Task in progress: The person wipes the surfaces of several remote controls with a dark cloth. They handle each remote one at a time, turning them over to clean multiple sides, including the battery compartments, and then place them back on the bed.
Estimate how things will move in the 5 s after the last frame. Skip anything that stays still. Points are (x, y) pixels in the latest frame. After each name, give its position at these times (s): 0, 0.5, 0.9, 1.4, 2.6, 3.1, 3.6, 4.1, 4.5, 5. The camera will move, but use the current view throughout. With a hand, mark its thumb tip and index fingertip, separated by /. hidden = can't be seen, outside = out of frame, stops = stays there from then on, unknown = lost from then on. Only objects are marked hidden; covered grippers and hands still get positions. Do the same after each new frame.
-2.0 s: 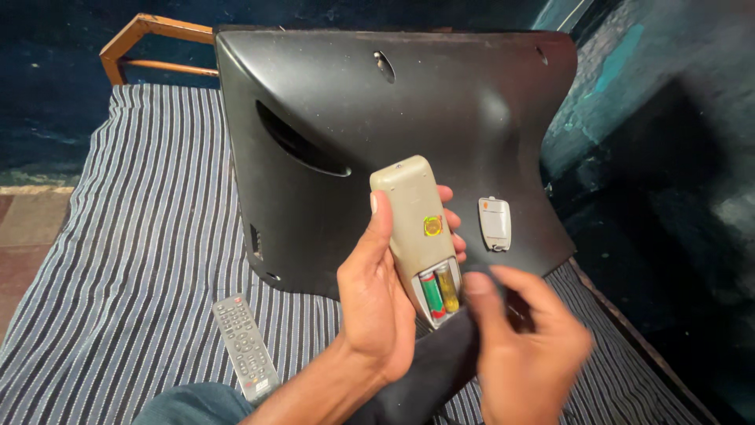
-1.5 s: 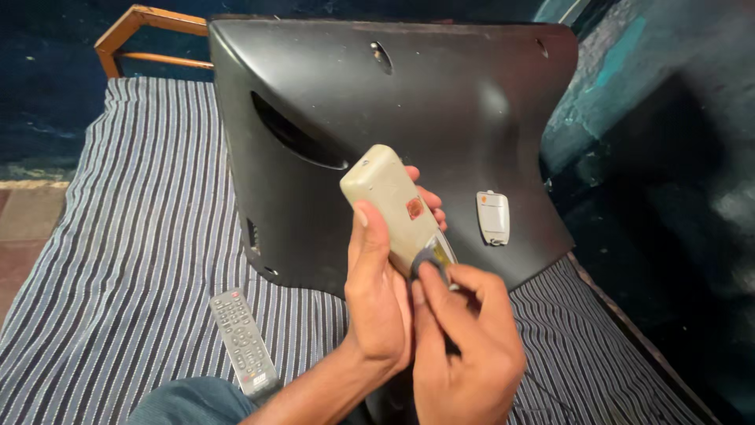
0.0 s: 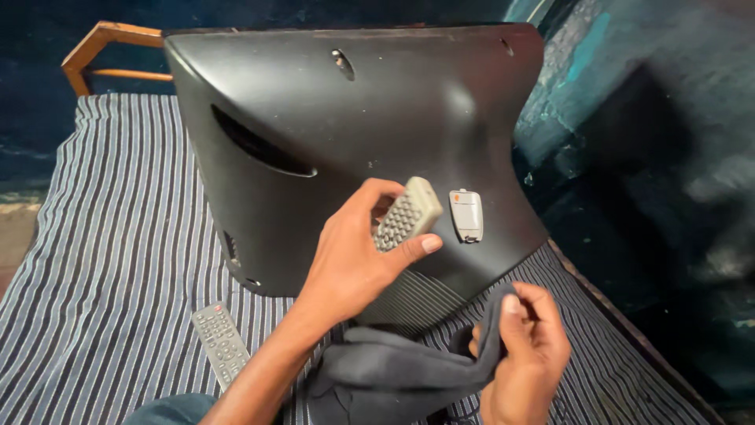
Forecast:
beige remote control: (406, 217) (440, 258) (452, 298) (360, 316) (284, 322) stops
beige battery cover: (466, 215) (466, 215) (390, 231) (287, 252) (357, 365) (357, 351) (356, 343) (348, 347) stops
dark cloth: (401, 372) (383, 386) (375, 400) (357, 401) (376, 418) (369, 411) (372, 393) (359, 399) stops
left hand: (439, 243)/(402, 194) (434, 235)/(409, 213) (410, 245)/(469, 216) (293, 240)/(287, 232) (350, 312)/(378, 322) (344, 299)/(372, 310) (347, 312)/(370, 311) (332, 316)/(360, 323) (332, 317)/(361, 324) (318, 306)/(358, 320)
right hand: (509, 297)/(504, 289) (440, 300)/(442, 277) (447, 341)/(447, 317) (369, 343)/(367, 326) (371, 354)/(373, 340) (380, 352)/(380, 341) (387, 339)/(387, 327) (369, 350)/(371, 340) (375, 341)/(370, 333) (369, 344)/(368, 330)

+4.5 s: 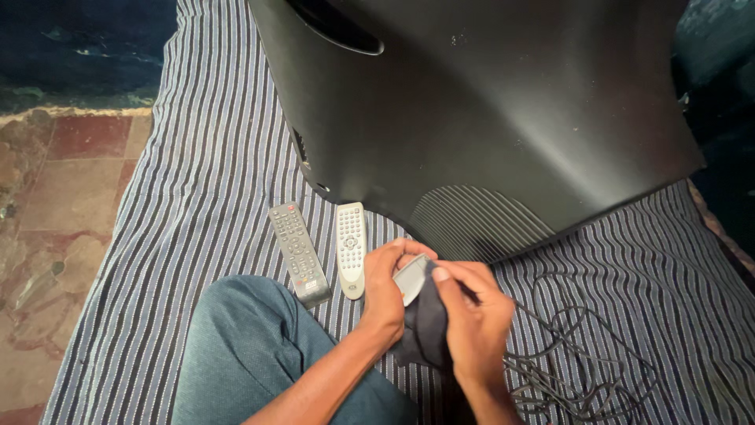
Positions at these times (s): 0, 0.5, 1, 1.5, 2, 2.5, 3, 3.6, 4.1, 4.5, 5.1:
beige battery cover: (410, 279) (408, 277) (412, 275) (404, 273) (400, 269) (398, 260) (396, 266) (399, 273) (403, 271) (402, 267) (402, 265)
dark cloth: (425, 325) (420, 325) (431, 319) (440, 316) (439, 309) (434, 308) (400, 315) (408, 319) (409, 319) (408, 321) (414, 312)
left hand: (399, 246)/(429, 259) (386, 233)/(427, 254) (403, 234)/(433, 257) (401, 228)/(430, 263) (391, 220)/(422, 254) (379, 205)/(419, 241) (384, 220)/(410, 247) (400, 253)/(414, 253) (399, 253)/(413, 252) (403, 250)/(416, 249) (398, 250)/(413, 244)
right hand: (442, 276)/(437, 267) (435, 277)/(435, 264) (463, 273)/(452, 264) (484, 267)/(479, 260) (469, 279)/(469, 268) (484, 268)/(468, 250) (413, 287)/(416, 264) (416, 288)/(423, 265) (421, 284)/(426, 268) (421, 286)/(424, 268) (415, 278)/(420, 260)

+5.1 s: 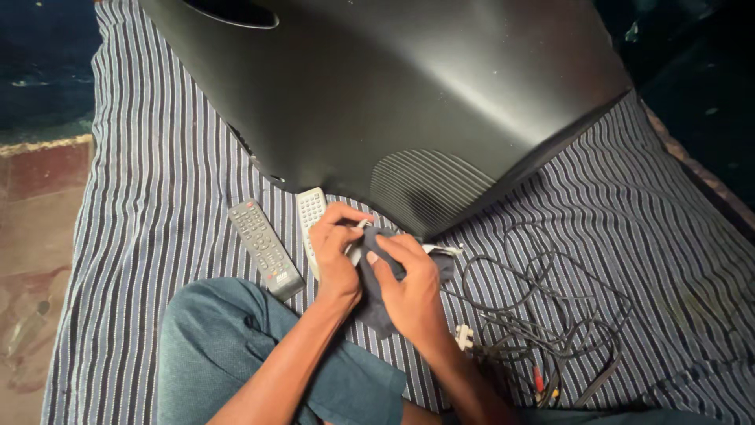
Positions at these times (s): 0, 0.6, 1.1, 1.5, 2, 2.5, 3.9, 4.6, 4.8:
beige battery cover: (357, 244) (354, 239) (342, 246) (351, 244) (354, 243) (388, 234) (376, 229) (387, 257) (400, 250)
dark cloth: (377, 289) (381, 282) (364, 293) (370, 292) (380, 288) (386, 290) (391, 288) (402, 298) (407, 296)
left hand: (353, 231)/(367, 222) (345, 223)/(358, 221) (316, 209)/(348, 223) (334, 209)/(359, 225) (349, 226)/(358, 218) (392, 250)/(396, 221) (379, 239)/(380, 218) (399, 262)/(410, 247) (402, 261)/(405, 245)
right hand: (373, 256)/(377, 237) (369, 273)/(355, 245) (371, 267)/(357, 236) (375, 263)/(372, 238) (382, 245)/(388, 228) (407, 242)/(423, 227) (410, 239)/(421, 221) (423, 248)/(426, 233) (435, 235)/(431, 225)

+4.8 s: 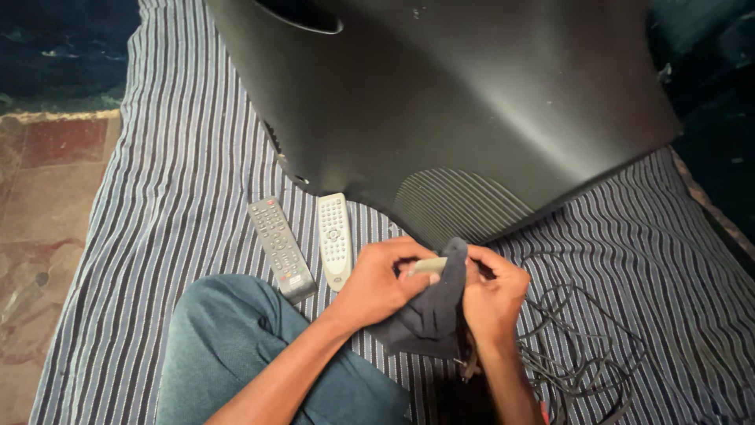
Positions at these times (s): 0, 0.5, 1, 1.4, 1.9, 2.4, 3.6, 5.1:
beige battery cover: (429, 267) (420, 250) (387, 278) (357, 243) (394, 218) (409, 243) (402, 230) (423, 260)
dark cloth: (427, 313) (421, 308) (428, 292) (408, 286) (464, 293) (405, 306) (393, 308) (421, 314)
left hand: (430, 278)/(434, 262) (409, 236)/(416, 232) (408, 253)/(413, 247) (369, 211)/(373, 205) (381, 210)/(387, 184) (406, 249)/(418, 213) (404, 231)/(410, 220) (424, 260)/(426, 240)
right hand: (463, 255)/(459, 244) (452, 262)/(446, 246) (452, 267)/(451, 235) (459, 295)/(460, 291) (589, 268)/(533, 233) (432, 263)/(432, 235) (416, 271)/(412, 248) (458, 253)/(467, 238)

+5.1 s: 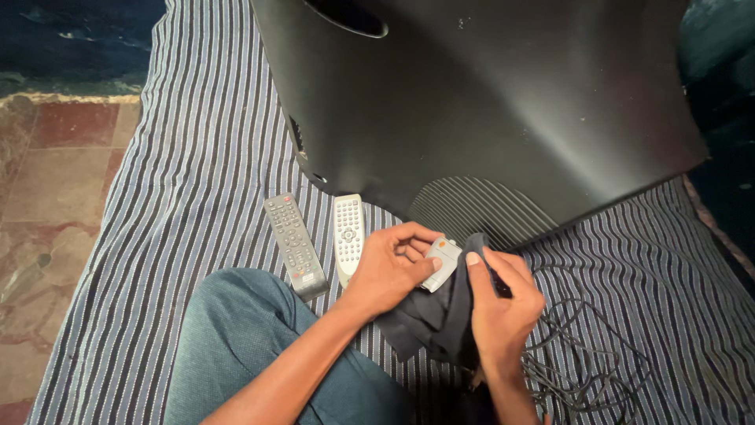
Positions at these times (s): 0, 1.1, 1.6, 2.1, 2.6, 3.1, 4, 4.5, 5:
beige battery cover: (439, 263) (431, 260) (429, 262) (436, 265) (429, 267) (433, 263) (443, 255) (441, 245) (426, 233)
left hand: (440, 263)/(443, 244) (429, 258)/(435, 246) (424, 260)/(432, 246) (432, 262)/(437, 248) (431, 261)/(435, 249) (430, 260)/(437, 248) (440, 254)/(456, 223) (438, 259)/(447, 214) (428, 253)/(431, 209)
right hand: (475, 259)/(484, 244) (451, 267)/(450, 253) (450, 270)/(449, 255) (454, 267)/(452, 253) (447, 272)/(443, 247) (449, 267)/(450, 250) (459, 261)/(465, 247) (481, 265)/(478, 245) (484, 266)/(479, 248)

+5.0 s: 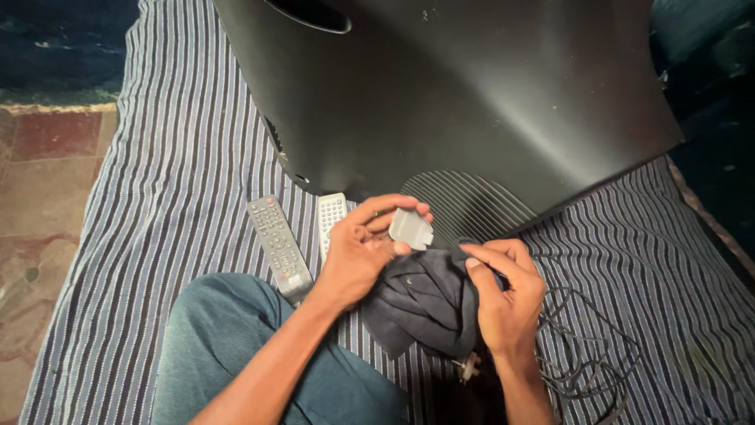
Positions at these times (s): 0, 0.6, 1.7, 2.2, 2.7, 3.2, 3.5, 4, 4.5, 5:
beige battery cover: (412, 229) (415, 233) (417, 240) (421, 251) (426, 256) (426, 258) (430, 260) (420, 248) (426, 236) (421, 239)
dark cloth: (425, 301) (407, 308) (407, 311) (410, 312) (410, 317) (416, 319) (415, 317) (421, 306) (405, 307) (411, 306)
left hand: (415, 249)/(416, 205) (415, 255)/(422, 210) (417, 259)/(423, 214) (419, 269)/(433, 230) (414, 256)/(443, 226) (413, 249)/(444, 227) (423, 257)/(449, 229) (417, 239)/(416, 225) (419, 240)/(422, 235) (412, 235)/(412, 233)
right hand: (472, 261)/(466, 242) (430, 264)/(435, 238) (443, 264)/(438, 248) (444, 270)/(431, 264) (430, 268)/(425, 249) (439, 272)/(427, 255) (445, 266)/(437, 245) (451, 257)/(448, 236) (431, 260)/(434, 246) (445, 258)/(450, 245)

